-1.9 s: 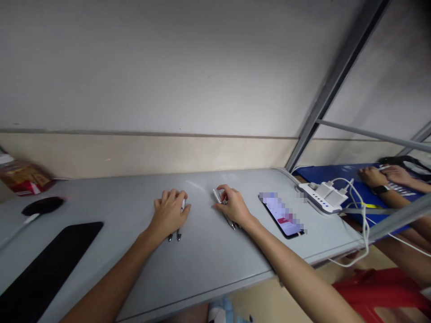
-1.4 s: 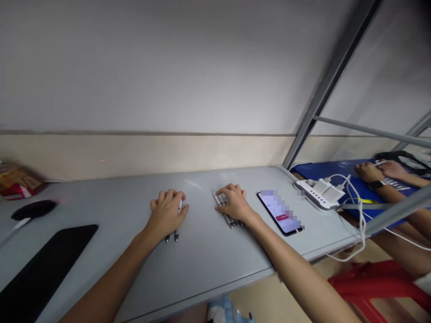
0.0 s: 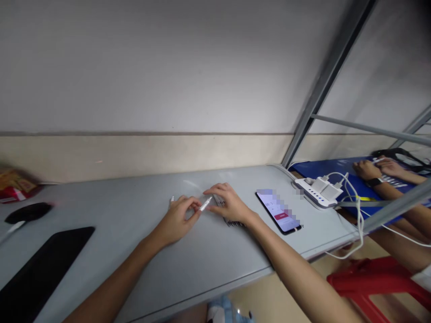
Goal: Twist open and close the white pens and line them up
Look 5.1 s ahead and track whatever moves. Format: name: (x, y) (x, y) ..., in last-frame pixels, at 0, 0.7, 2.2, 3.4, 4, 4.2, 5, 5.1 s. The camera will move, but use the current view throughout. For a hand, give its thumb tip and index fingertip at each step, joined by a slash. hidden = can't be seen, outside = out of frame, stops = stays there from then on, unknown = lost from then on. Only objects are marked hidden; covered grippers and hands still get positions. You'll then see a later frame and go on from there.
white pen with grey grip: (202, 208) (204, 200) (203, 199) stops
left hand: (199, 209)/(201, 208) (193, 203)/(194, 210) (194, 205)/(195, 205) (194, 204)/(194, 206) (192, 203)/(195, 206) (192, 203)/(195, 206) (191, 203)/(193, 209) (189, 203)/(190, 210)
right hand: (208, 208)/(203, 196) (215, 191)/(218, 207) (215, 201)/(212, 198) (216, 199)/(209, 196) (213, 198)/(214, 202) (213, 201)/(212, 198) (213, 200)/(215, 206) (212, 199)/(217, 209)

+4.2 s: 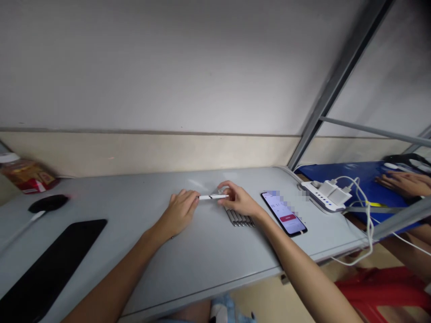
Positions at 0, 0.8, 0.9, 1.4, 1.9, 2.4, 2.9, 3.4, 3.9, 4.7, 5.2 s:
white pen with grey grip: (209, 197) (207, 198) (207, 198) (214, 191) (244, 190) (241, 192) (220, 201) (223, 208) stops
white pen with grey grip: hidden hidden hidden hidden (176, 216) (176, 216) (176, 216) (176, 216) (179, 213) (208, 195) (206, 196)
left hand: (199, 200)/(201, 204) (198, 201)/(199, 207) (196, 201)/(197, 207) (194, 194)/(198, 192) (183, 198)/(179, 196) (182, 202)/(180, 198) (182, 203)/(181, 199) (183, 204)/(182, 199) (184, 203)/(185, 199) (199, 198)/(201, 199) (194, 199)/(195, 206)
right hand: (219, 199)/(218, 196) (220, 199)/(221, 205) (218, 197)/(223, 207) (230, 180)/(227, 186) (245, 171)/(244, 168) (241, 174)/(240, 173) (214, 196)/(212, 193) (217, 207)/(217, 195) (219, 195)/(221, 190) (220, 189)/(221, 204) (218, 195)/(217, 201)

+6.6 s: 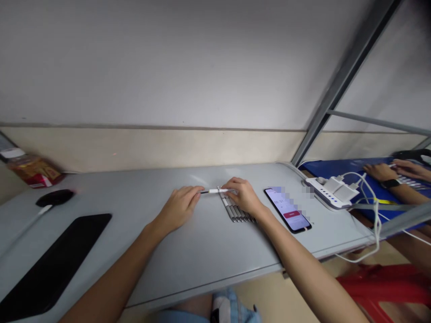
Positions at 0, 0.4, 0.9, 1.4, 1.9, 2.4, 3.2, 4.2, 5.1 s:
white pen with grey grip: (213, 191) (212, 191) (210, 195) (211, 195) (211, 195) (208, 195) (208, 199) (232, 190) (231, 192)
left hand: (200, 195)/(206, 193) (198, 195)/(204, 194) (202, 198)/(203, 200) (201, 197)/(203, 198) (201, 197)/(202, 197) (198, 198)/(199, 201) (196, 199)/(194, 207) (195, 195)/(194, 199) (195, 196)/(194, 200)
right hand: (227, 192)/(221, 190) (229, 189)/(224, 187) (219, 195)/(215, 192) (223, 190)/(222, 201) (220, 192)/(221, 198) (218, 199)/(215, 193) (218, 198)/(219, 201) (232, 172)/(230, 169) (230, 172)/(228, 173)

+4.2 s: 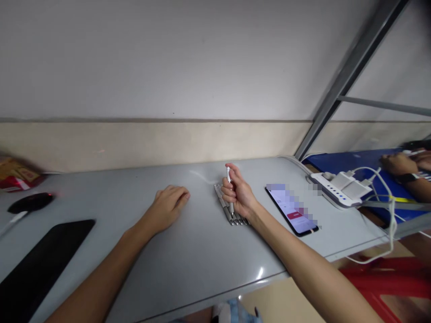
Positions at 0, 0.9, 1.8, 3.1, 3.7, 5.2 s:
white pen with grey grip: (230, 191) (229, 194) (216, 203) hidden hidden hidden
bunch of white pens: (232, 205) (232, 205) (232, 205) (227, 200) (214, 194) (185, 191)
left hand: (189, 197)/(188, 200) (189, 198)/(189, 202) (187, 198)/(187, 202) (189, 199)/(188, 203) (193, 200)/(195, 199) (196, 196)/(193, 179)
right hand: (230, 171)/(227, 167) (228, 172)/(225, 172) (217, 205)/(211, 193) (221, 206)/(224, 180) (208, 199)/(206, 187) (178, 203)/(195, 175)

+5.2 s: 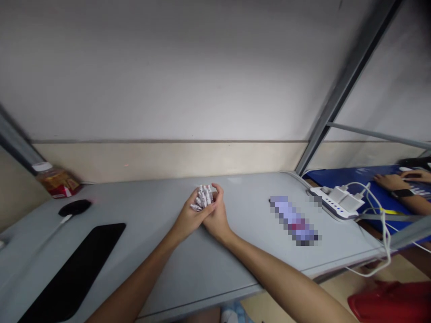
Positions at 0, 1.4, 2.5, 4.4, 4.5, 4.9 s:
bunch of white pens: (204, 198) (196, 210) (186, 210) hidden (185, 218) (186, 219)
white pen with grey grip: hidden hidden (195, 237) (222, 195) (221, 195) (209, 206)
left hand: (214, 203)/(210, 189) (205, 202)/(200, 202) (193, 193)/(189, 194) unknown
right hand: (198, 208)/(211, 185) (187, 230)/(186, 230) (204, 242)/(204, 235) (226, 198)/(225, 198) (226, 199)/(225, 198) (217, 207)/(214, 208)

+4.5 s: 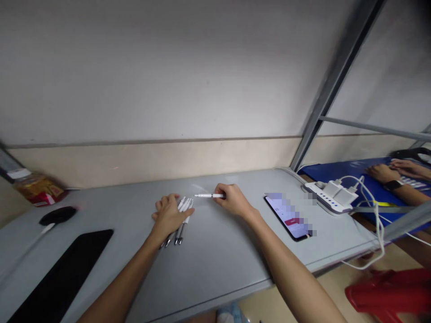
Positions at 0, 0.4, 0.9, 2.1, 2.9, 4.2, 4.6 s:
white pen with grey grip: (214, 196) (202, 207) (193, 217) (221, 196) (214, 205) (212, 210) (215, 209)
left hand: (192, 208)/(180, 199) (187, 198)/(181, 196) (188, 202)/(190, 196) (209, 214)/(208, 203) (200, 208)/(203, 214) (208, 211)/(208, 217) (210, 212)/(210, 219)
right hand: (219, 199)/(217, 199) (209, 208)/(207, 209) (192, 221)/(188, 211) (216, 199)/(217, 202) (222, 201)/(225, 214) (219, 212)/(213, 212) (225, 209)/(215, 209)

